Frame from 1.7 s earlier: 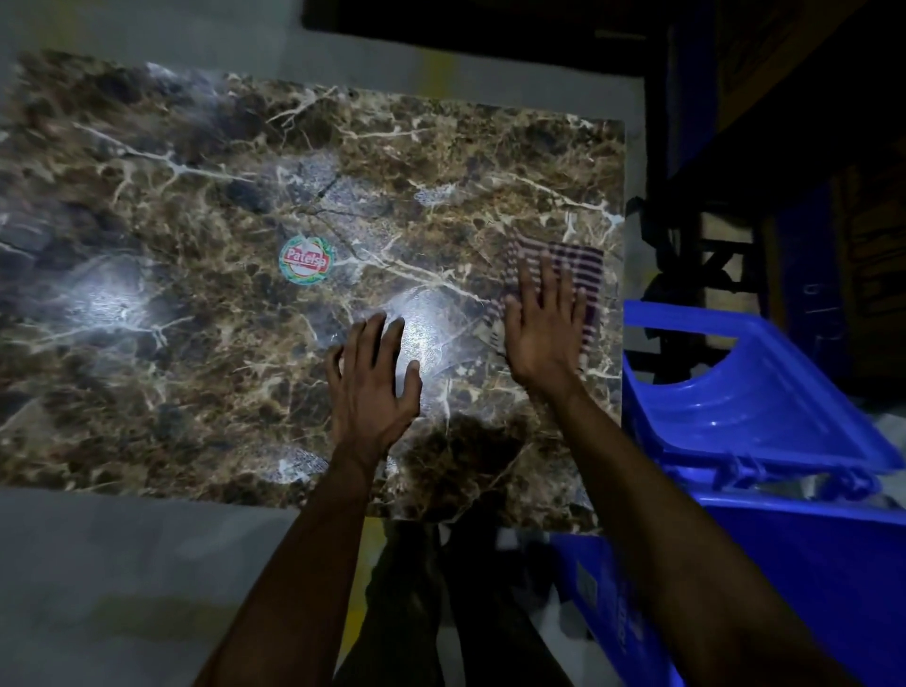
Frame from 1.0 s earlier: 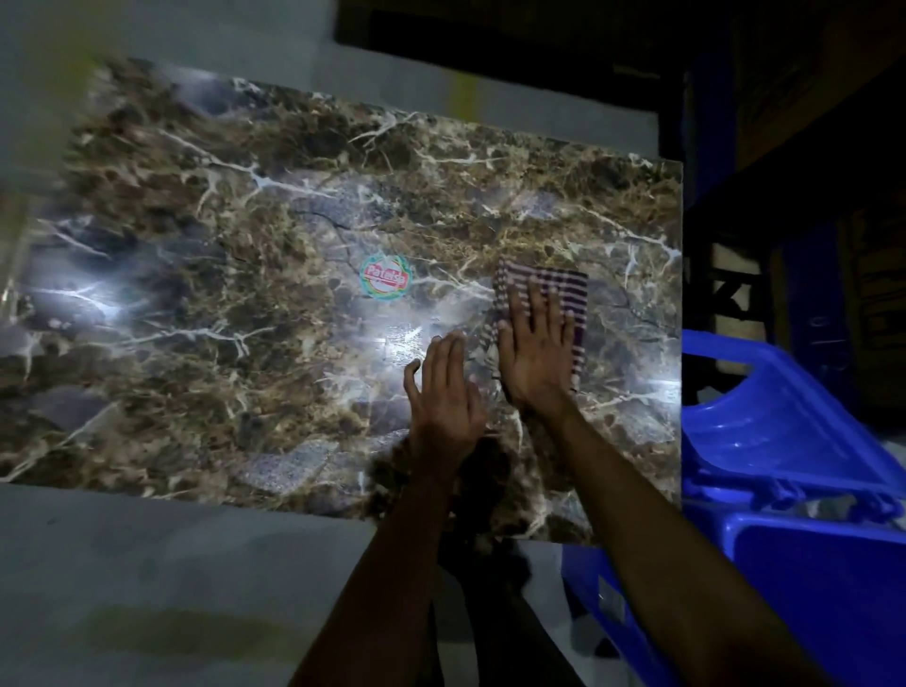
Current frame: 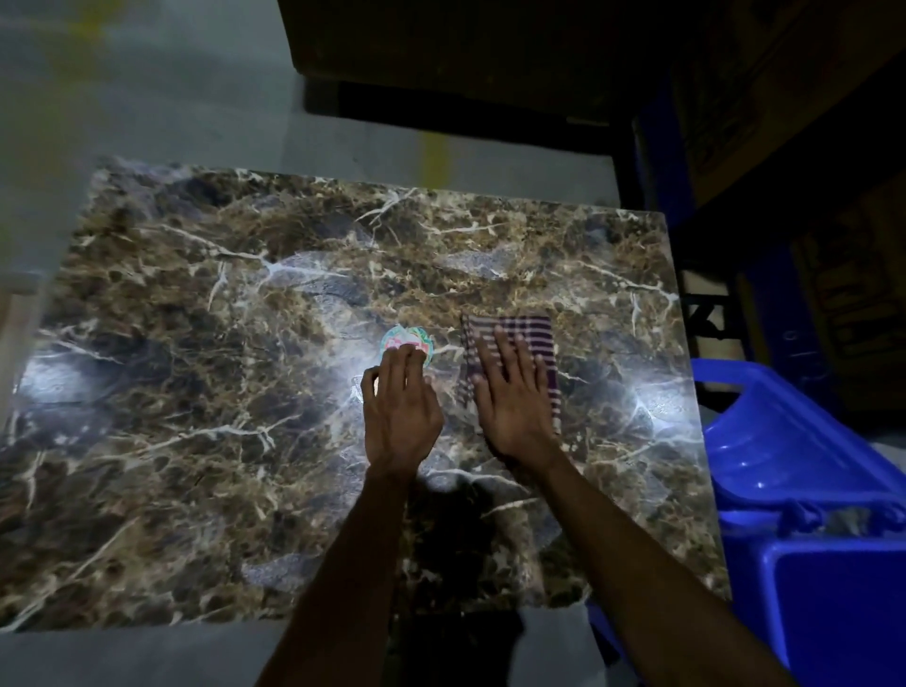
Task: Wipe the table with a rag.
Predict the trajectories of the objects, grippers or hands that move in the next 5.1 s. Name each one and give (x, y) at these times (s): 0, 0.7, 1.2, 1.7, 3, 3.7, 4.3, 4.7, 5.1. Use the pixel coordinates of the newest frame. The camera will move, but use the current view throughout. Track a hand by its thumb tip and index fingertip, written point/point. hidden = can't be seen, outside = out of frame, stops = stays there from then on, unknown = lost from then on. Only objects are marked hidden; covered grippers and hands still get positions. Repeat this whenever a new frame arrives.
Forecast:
purple and white checkered rag: (510, 371) (464, 344) (483, 310) (511, 310) (554, 306) (622, 337) (647, 330) (654, 261) (660, 277)
left hand: (422, 385)/(419, 356) (445, 372)/(396, 333) (443, 371)/(412, 334) (440, 370)/(415, 333) (480, 362)/(484, 320) (495, 346)/(483, 329) (500, 341)/(497, 304) stops
right hand: (482, 378)/(486, 338) (437, 352)/(439, 312) (455, 322)/(455, 286) (489, 323)/(483, 287) (529, 311)/(533, 276) (597, 343)/(599, 308) (620, 333)/(623, 299) (625, 261)/(638, 236) (637, 271)/(647, 246)

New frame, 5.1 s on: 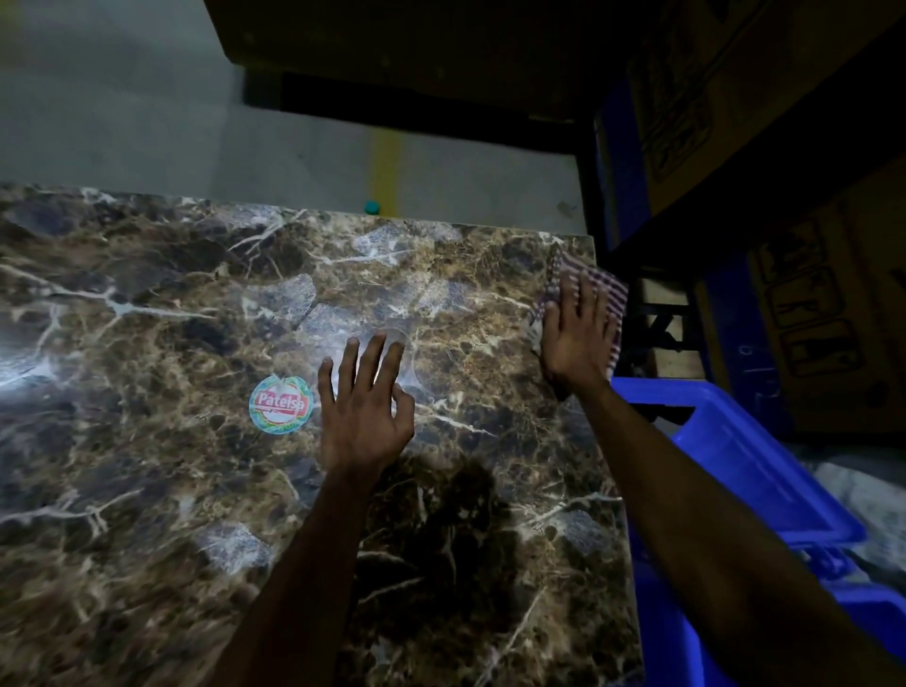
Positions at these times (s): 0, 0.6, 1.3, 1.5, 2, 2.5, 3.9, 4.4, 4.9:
purple and white checkered rag: (582, 312) (581, 289) (544, 299) (497, 253) (484, 293) (424, 329) (272, 291) (319, 334) (330, 277)
left hand: (394, 391)/(391, 346) (394, 382)/(390, 356) (377, 365)/(360, 314) (377, 365)/(360, 314) (374, 366)/(354, 318) (336, 353)/(332, 320) (232, 309)/(205, 288) (279, 330)/(270, 294) (280, 340)/(275, 298)
right hand: (555, 305)/(570, 276) (554, 288)/(570, 260) (515, 304)/(520, 269) (468, 247)/(489, 217) (455, 300)/(469, 264) (402, 347)/(399, 302) (237, 325)/(243, 281) (286, 367)/(279, 318) (299, 286)/(303, 247)

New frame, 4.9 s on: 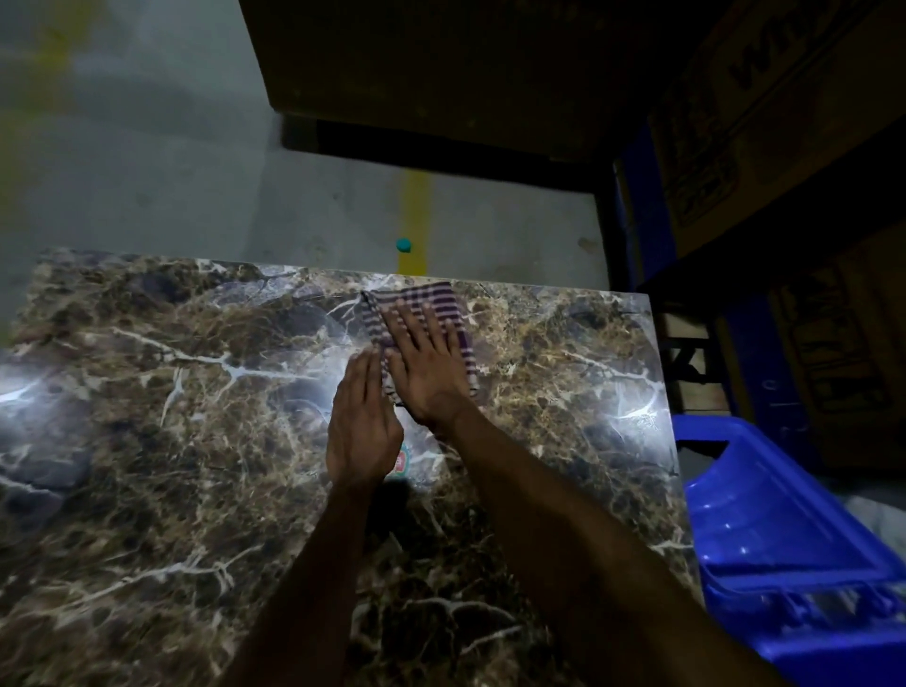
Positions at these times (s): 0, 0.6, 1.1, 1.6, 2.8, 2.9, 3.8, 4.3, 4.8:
purple and white checkered rag: (420, 340) (492, 309) (607, 327) (591, 461) (543, 619) (540, 633) outside hidden outside
left hand: (375, 399)/(369, 359) (383, 393)/(376, 356) (387, 391)/(380, 355) (391, 403)/(377, 364) (518, 636)/(509, 611) (515, 646)/(496, 610) outside unknown
right hand: (395, 350)/(395, 312) (469, 310)/(469, 276) (584, 328)/(592, 301) (560, 465)/(573, 427) (595, 620)/(585, 600) (584, 633)/(584, 604) outside unknown

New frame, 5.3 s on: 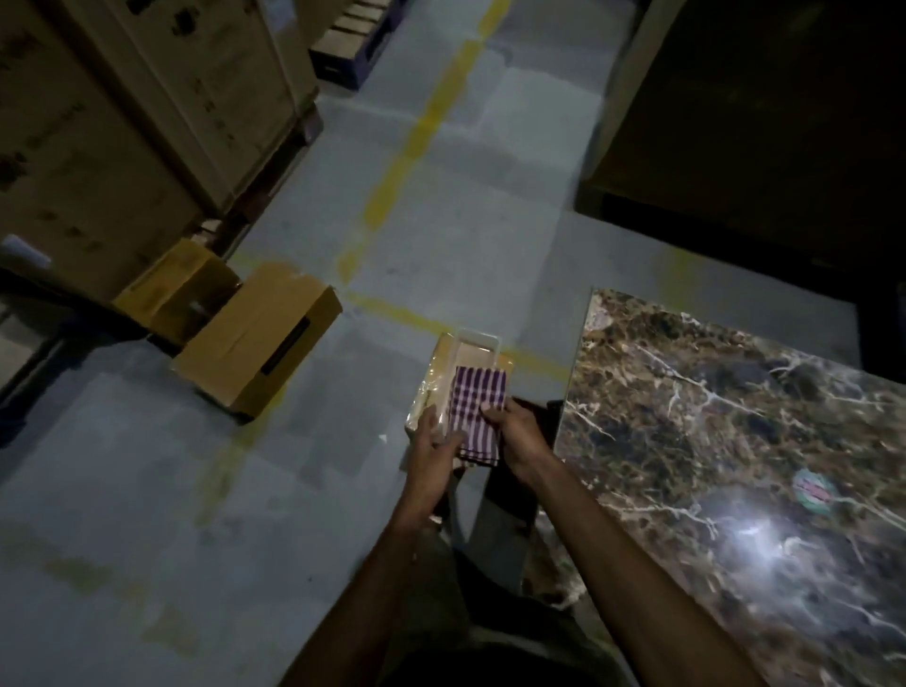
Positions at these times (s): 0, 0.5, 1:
purple and white checkered rag: (476, 414) (465, 371) (467, 371)
left hand: (466, 434)/(449, 407) (458, 375)/(454, 367) (464, 389)/(450, 379)
right hand: (482, 416)/(476, 405) (470, 372)/(481, 373) (482, 390)/(488, 387)

